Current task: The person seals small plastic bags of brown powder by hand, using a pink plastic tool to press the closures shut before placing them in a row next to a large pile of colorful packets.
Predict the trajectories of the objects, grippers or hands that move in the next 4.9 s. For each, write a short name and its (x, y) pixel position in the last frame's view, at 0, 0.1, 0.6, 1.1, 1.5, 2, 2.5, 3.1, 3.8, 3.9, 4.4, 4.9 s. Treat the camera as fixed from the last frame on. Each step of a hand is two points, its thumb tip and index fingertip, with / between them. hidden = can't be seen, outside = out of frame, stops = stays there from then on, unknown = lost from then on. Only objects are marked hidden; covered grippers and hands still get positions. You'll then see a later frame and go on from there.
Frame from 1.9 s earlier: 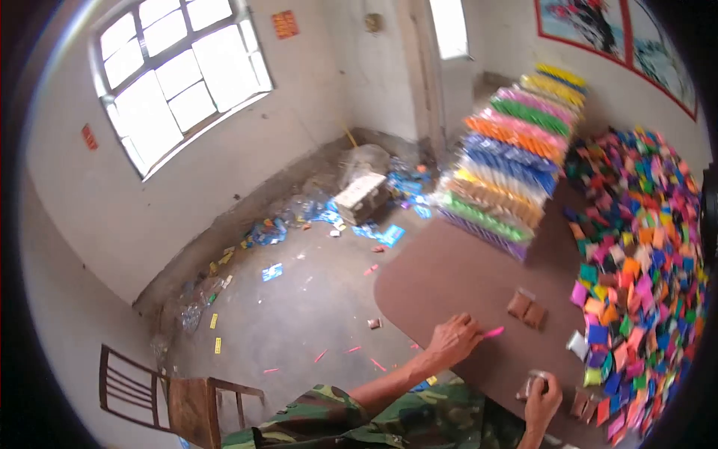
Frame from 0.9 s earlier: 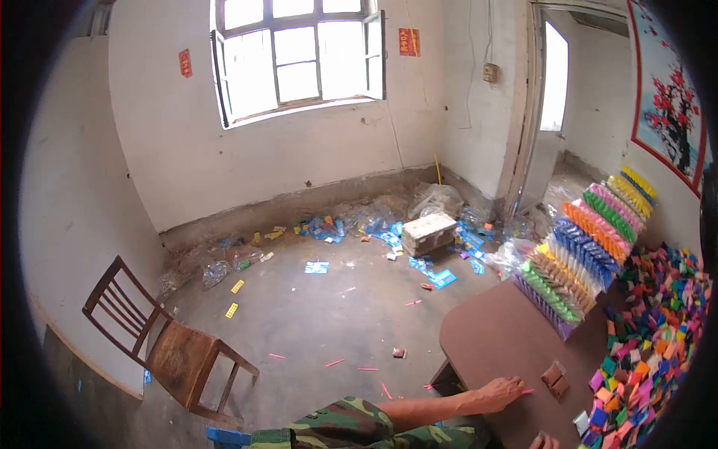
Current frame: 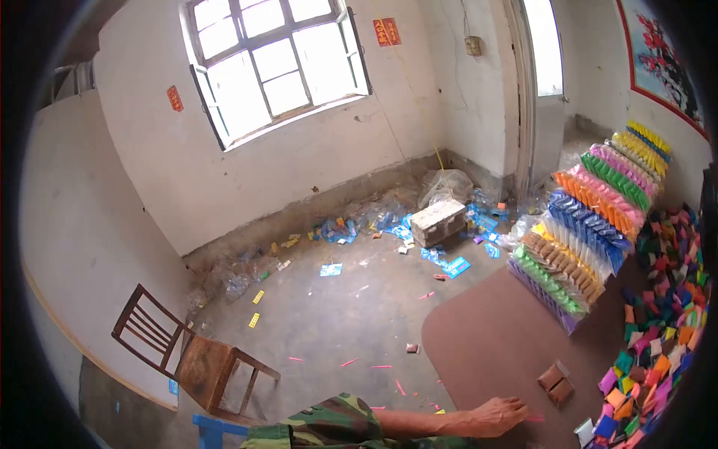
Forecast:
pink plastic tool: (531, 428) (532, 431) (532, 444) (539, 444) (535, 445) (533, 430) (531, 438) (525, 442) (518, 438) (516, 448) (515, 386) (516, 385)
small bag of brown powder: outside outside outside outside outside outside outside outside outside outside outside (571, 404)

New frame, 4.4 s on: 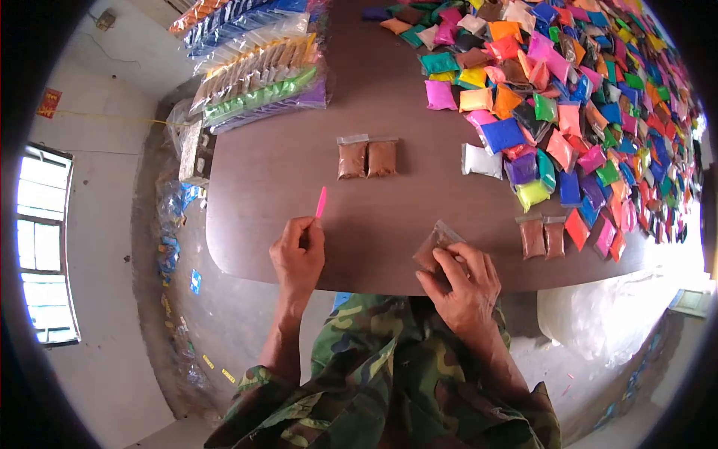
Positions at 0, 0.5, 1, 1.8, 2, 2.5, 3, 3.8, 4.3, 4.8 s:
small bag of brown powder: (436, 247) (418, 157) (411, 155) stops
small bag of brown powder: (475, 57) (475, 57) (475, 57) (469, 58) (469, 60) (481, 153) (467, 230) (436, 251) (430, 252) (427, 256)
left hand: (319, 223)/(315, 224) (314, 217)/(312, 220) (312, 218)/(310, 220) (311, 218)/(308, 222) (310, 219)/(308, 221) (309, 219)/(308, 222) (312, 218)/(310, 220) (434, 258)/(429, 245) (427, 252)/(427, 250) (430, 257)/(426, 253)
right hand: (429, 271)/(441, 250) (420, 179)/(421, 156) (413, 176)/(412, 152) (481, 64)/(472, 47) (473, 58)/(463, 46) (484, 145)/(470, 134) (468, 228)/(460, 226) (436, 266)/(444, 247) (436, 266)/(436, 251) (436, 265)/(434, 252)

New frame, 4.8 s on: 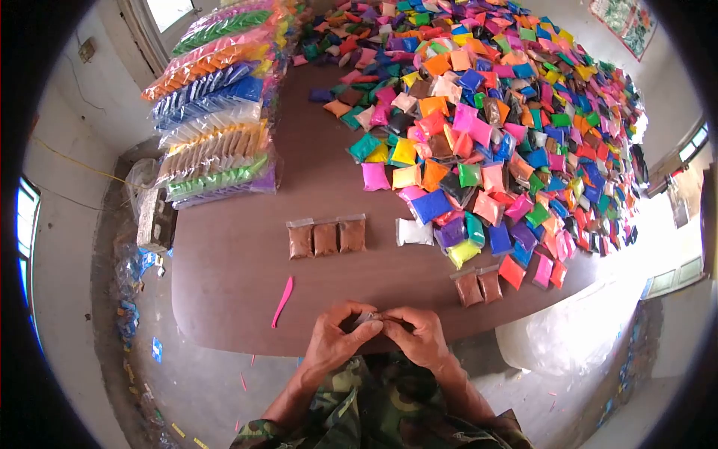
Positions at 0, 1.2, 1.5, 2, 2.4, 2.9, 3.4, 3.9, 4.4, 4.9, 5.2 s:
small bag of brown powder: (375, 319) (365, 314) (363, 313) (364, 310) (366, 309) (370, 309) (372, 311) (375, 317) (392, 318) (417, 341) (421, 355)
left hand: (375, 320)/(372, 316) (370, 322)/(369, 317) (366, 321)/(365, 315) (366, 320)/(364, 314) (367, 317)/(368, 312) (366, 315)/(366, 315) (372, 317)/(371, 311) (373, 318)/(371, 316) (395, 326)/(388, 319) (414, 350)/(410, 341) (415, 366)/(409, 361)
right hand: (381, 325)/(379, 315) (381, 323)/(382, 315) (378, 321)/(380, 313) (379, 320)/(380, 309) (380, 320)/(379, 312) (384, 315)/(382, 309) (382, 321)/(381, 311) (383, 323)/(384, 313) (405, 325)/(401, 316) (429, 351)/(423, 337) (434, 367)/(426, 350)

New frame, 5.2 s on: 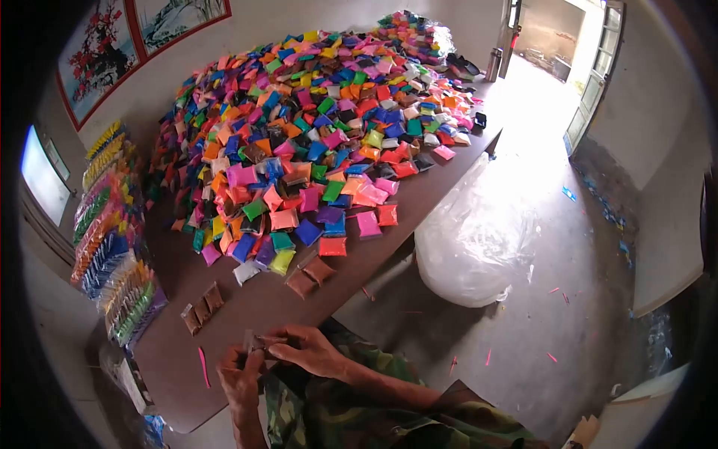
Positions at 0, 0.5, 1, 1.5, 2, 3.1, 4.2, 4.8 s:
small bag of brown powder: (257, 342) (262, 359) (263, 371) (262, 387) (256, 392) (257, 396) (262, 398) (267, 402)
left hand: (256, 352)/(258, 351) (262, 369)/(263, 368) (261, 384)/(264, 383) (264, 399)/(265, 394) (261, 401)/(261, 397) (254, 399)/(256, 398) (257, 404)/(262, 401) (254, 400)/(257, 396)
right hand: (274, 347)/(264, 338) (282, 360)/(273, 353) (278, 375)/(270, 368) (276, 389)/(269, 384) (273, 396)/(266, 390) (270, 408)/(261, 389) (275, 401)/(274, 395) (275, 405)/(274, 397)

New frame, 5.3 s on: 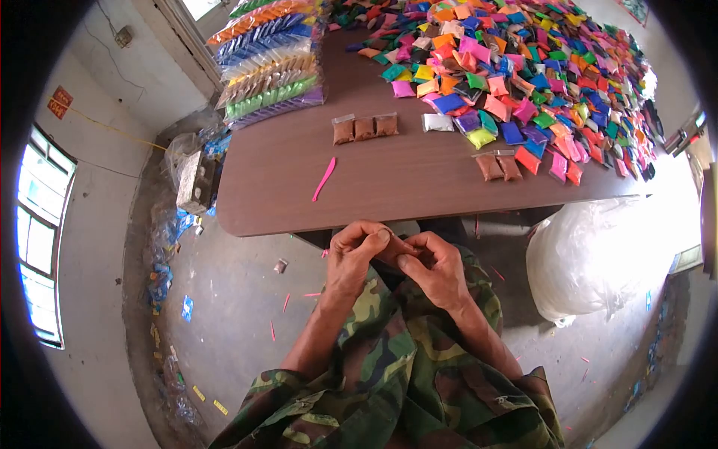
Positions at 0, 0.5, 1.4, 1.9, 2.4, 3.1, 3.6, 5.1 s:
pink plastic tool: (324, 178) (324, 178) (324, 178) (324, 178) (332, 175) (331, 172) (336, 172) (394, 171)
small bag of brown powder: (393, 248) (389, 248) (401, 232) (417, 185) (423, 171) (429, 171) (425, 172) (417, 181)
left hand: (380, 231)/(386, 235) (374, 222)/(384, 235) (387, 231)/(388, 231) (330, 186)/(328, 182) (328, 177)/(324, 176) (331, 175)/(327, 173) (331, 174)/(329, 172) (389, 172)/(393, 166)
right hand: (401, 258)/(404, 249) (398, 260)/(403, 249) (411, 234)/(411, 226) (424, 179)/(425, 177) (431, 163)/(420, 158) (432, 158)/(425, 162) (428, 160)/(420, 164) (417, 172)/(412, 175)

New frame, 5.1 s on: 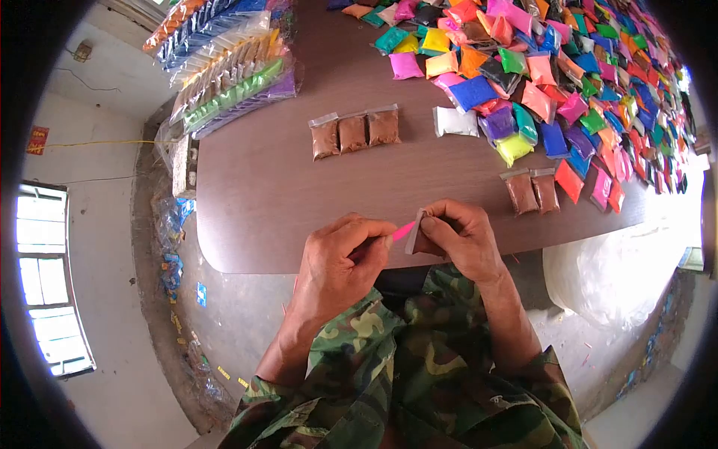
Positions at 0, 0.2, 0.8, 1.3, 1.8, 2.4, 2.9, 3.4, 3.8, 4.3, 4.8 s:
small bag of brown powder: (423, 235) (420, 236) (416, 236) (413, 238) (411, 239) (411, 240) (410, 245) stops

